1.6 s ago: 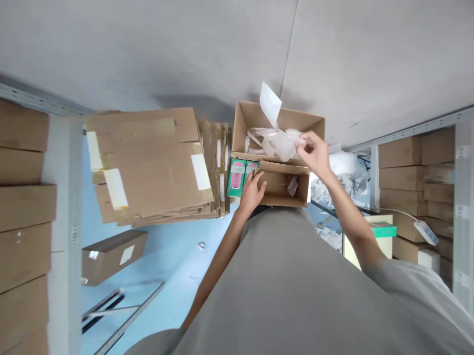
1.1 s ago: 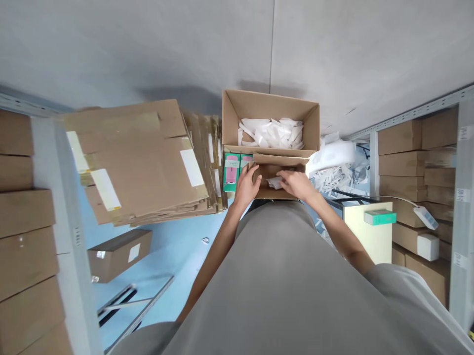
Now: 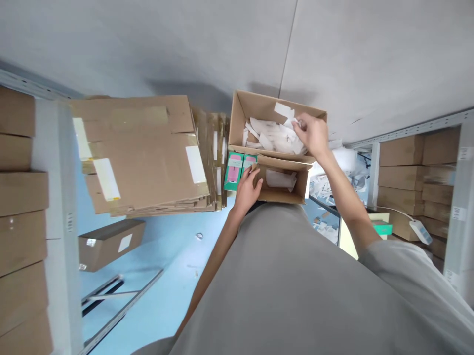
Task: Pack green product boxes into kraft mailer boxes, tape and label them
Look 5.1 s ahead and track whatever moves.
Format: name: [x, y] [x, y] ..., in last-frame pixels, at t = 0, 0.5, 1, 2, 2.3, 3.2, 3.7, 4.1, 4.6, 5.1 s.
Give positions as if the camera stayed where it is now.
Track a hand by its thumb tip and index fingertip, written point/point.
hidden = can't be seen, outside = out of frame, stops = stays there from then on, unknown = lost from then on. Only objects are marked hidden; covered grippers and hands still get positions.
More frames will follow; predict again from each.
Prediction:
small kraft mailer box: [281, 181] [282, 182] [281, 182] [302, 224] [320, 243] [370, 271] [374, 272] [380, 277] [367, 273] [370, 269]
green product box: [382, 228] [382, 228] [382, 228] [382, 228] [382, 228] [382, 228] [377, 229] [381, 228] [395, 289] [371, 273]
bunch of white foam scraps: [280, 178] [280, 178] [280, 178] [301, 225] [321, 245] [368, 272] [371, 271] [371, 271] hidden hidden
white foam piece: [287, 115] [278, 176] [280, 177] [303, 218] [323, 241] [370, 272] [374, 272] [374, 272] hidden hidden
left hand: [260, 180]/[261, 170] [261, 177]/[262, 167] [260, 177]/[260, 170] [279, 211]/[285, 205] [303, 226]/[309, 221] [373, 250]/[374, 249] [368, 236]/[370, 225] [368, 233]/[367, 226] [380, 285]/[385, 273] [362, 258]/[370, 261]
right hand: [292, 121]/[294, 123] [277, 186]/[275, 175] [299, 176]/[306, 181] [322, 238]/[320, 242] [336, 263]/[333, 268] [372, 292]/[368, 295] [374, 290]/[372, 297] [382, 294]/[377, 298] [373, 287]/[374, 282] [364, 283]/[375, 277]

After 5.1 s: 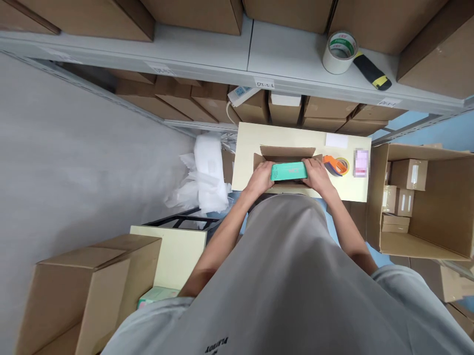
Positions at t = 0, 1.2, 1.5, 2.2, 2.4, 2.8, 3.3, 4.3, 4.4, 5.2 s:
small kraft mailer box: [288, 168] [289, 170] [289, 169] [200, 230] [159, 272] [126, 317] [124, 309] [117, 317] [116, 318] [121, 318]
green product box: [289, 172] [288, 172] [288, 172] [208, 230] [174, 267] [145, 303] [144, 297] stops
white foam strips: hidden hidden hidden hidden hidden hidden hidden [118, 269] [118, 268] [130, 312]
left hand: [269, 181]/[277, 167] [267, 172]/[263, 160] [262, 173]/[262, 175] [181, 262]/[183, 265] [151, 308]/[153, 312] [123, 352]/outside [129, 343]/[125, 345] [91, 346]/[97, 335] [91, 346]/[96, 335] [86, 349]/[87, 341]
right hand: [303, 179]/[300, 160] [313, 171]/[316, 166] [317, 172]/[317, 174] [226, 209]/[232, 209] [180, 242]/[189, 239] [138, 281]/[147, 278] [131, 280]/[139, 276] [128, 277]/[123, 270] [123, 277]/[122, 271] [130, 316]/[136, 309]

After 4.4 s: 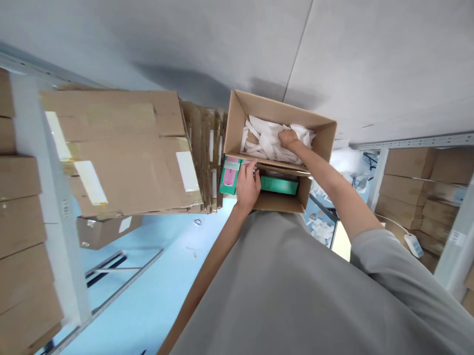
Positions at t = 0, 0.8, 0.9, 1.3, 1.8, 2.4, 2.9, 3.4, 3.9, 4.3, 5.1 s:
small kraft mailer box: [281, 189] [280, 192] [280, 192] [279, 192] [278, 193] [278, 192] [280, 193] [281, 192] [281, 191] [279, 194] [306, 209]
green product box: [279, 185] [279, 185] [279, 185] [279, 185] [279, 185] [279, 185] [279, 185] [279, 185] [279, 185] [279, 185] [302, 218]
white foam strips: [285, 140] [276, 190] [276, 190] [277, 190] [277, 190] [277, 190] hidden hidden hidden hidden hidden
white foam wad: hidden hidden hidden hidden [269, 147] [294, 180] [282, 191] [282, 191] [282, 191] hidden hidden
white foam piece: hidden hidden hidden hidden hidden hidden hidden [287, 140] [293, 145] [283, 195] [304, 217]
left hand: [258, 170]/[257, 161] [259, 169]/[257, 159] [259, 169]/[257, 159] [254, 170]/[257, 161] [254, 171]/[258, 164] [255, 170]/[258, 162] [255, 172]/[257, 163] [255, 172]/[256, 163] [256, 170]/[257, 161] [261, 174]/[254, 159] [277, 204]/[275, 206]
right hand: [278, 146]/[281, 141] [280, 198]/[280, 197] [280, 198]/[280, 196] [286, 166]/[288, 161] [265, 152]/[267, 147] [286, 183]/[290, 188] [290, 168]/[289, 165] [281, 145]/[284, 137] [298, 160]/[297, 161] [292, 198]/[293, 192] [323, 230]/[321, 229]

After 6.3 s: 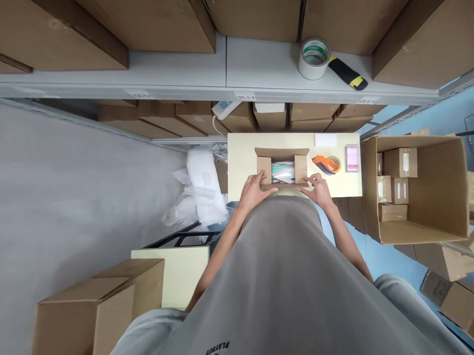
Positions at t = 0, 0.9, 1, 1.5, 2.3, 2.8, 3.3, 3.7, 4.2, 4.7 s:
orange and blue tape dispenser: [326, 165] [326, 165] [326, 165] [326, 165] [326, 165] [325, 161] [288, 161] [278, 167] [270, 182] [272, 184]
left hand: [275, 187]/[267, 172] [270, 169]/[263, 147] [265, 171]/[265, 156] [263, 167]/[257, 162] [258, 169]/[250, 164] [271, 167]/[274, 166] [283, 176]/[281, 173] [271, 181]/[271, 178] [258, 184]/[254, 176] [258, 184]/[255, 185]
right hand: [296, 186]/[301, 180] [298, 171]/[307, 147] [300, 172]/[302, 155] [300, 166]/[304, 164] [311, 167]/[315, 164] [322, 165]/[325, 163] [285, 175]/[286, 166] [271, 180]/[271, 172] [271, 199]/[270, 183] [274, 201]/[276, 190]

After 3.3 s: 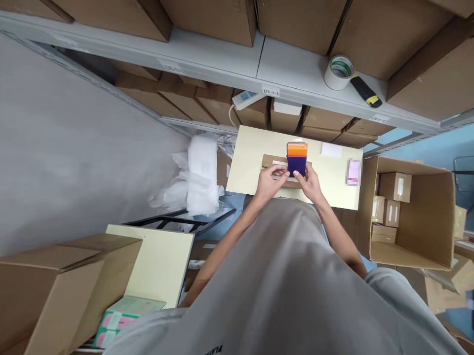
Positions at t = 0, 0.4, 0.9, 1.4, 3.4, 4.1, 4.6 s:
orange and blue tape dispenser: [297, 159] [287, 163] [278, 174] [279, 176] hidden [332, 178] [329, 179]
left hand: [290, 172]/[288, 170] [279, 174]/[278, 172] [269, 171]/[266, 164] [269, 171]/[264, 173] [267, 168]/[264, 169] [264, 169]/[261, 168] [262, 169]/[260, 168]
right hand: [294, 170]/[294, 164] [280, 172]/[279, 166] [276, 190]/[276, 177] [278, 193]/[281, 185] unknown

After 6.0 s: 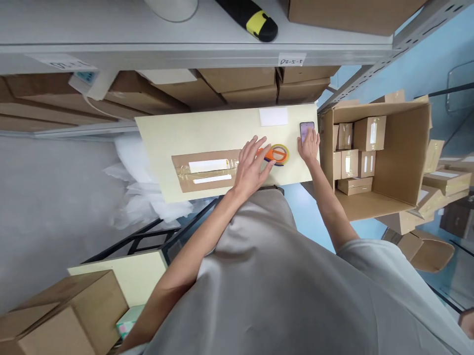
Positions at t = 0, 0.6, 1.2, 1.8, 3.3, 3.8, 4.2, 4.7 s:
small kraft mailer box: [207, 171] [208, 171] [191, 171] [197, 163] [194, 143] stops
orange and blue tape dispenser: [276, 155] [276, 155] [276, 155] [276, 155] [256, 180] [259, 189] [264, 190] [286, 172]
left hand: [274, 162]/[269, 147] [199, 172]/[188, 177] [176, 171]/[174, 164] [186, 186]/[186, 178] [255, 194]/[254, 191] [243, 192]/[242, 188] [249, 194]/[249, 195] [229, 188]/[232, 188]
right hand: [300, 138]/[306, 129] [225, 175]/[237, 161] [233, 162]/[242, 164] [244, 178]/[243, 181] [252, 195]/[255, 189] [260, 201]/[261, 190] [266, 203]/[268, 193] [281, 188]/[289, 181]

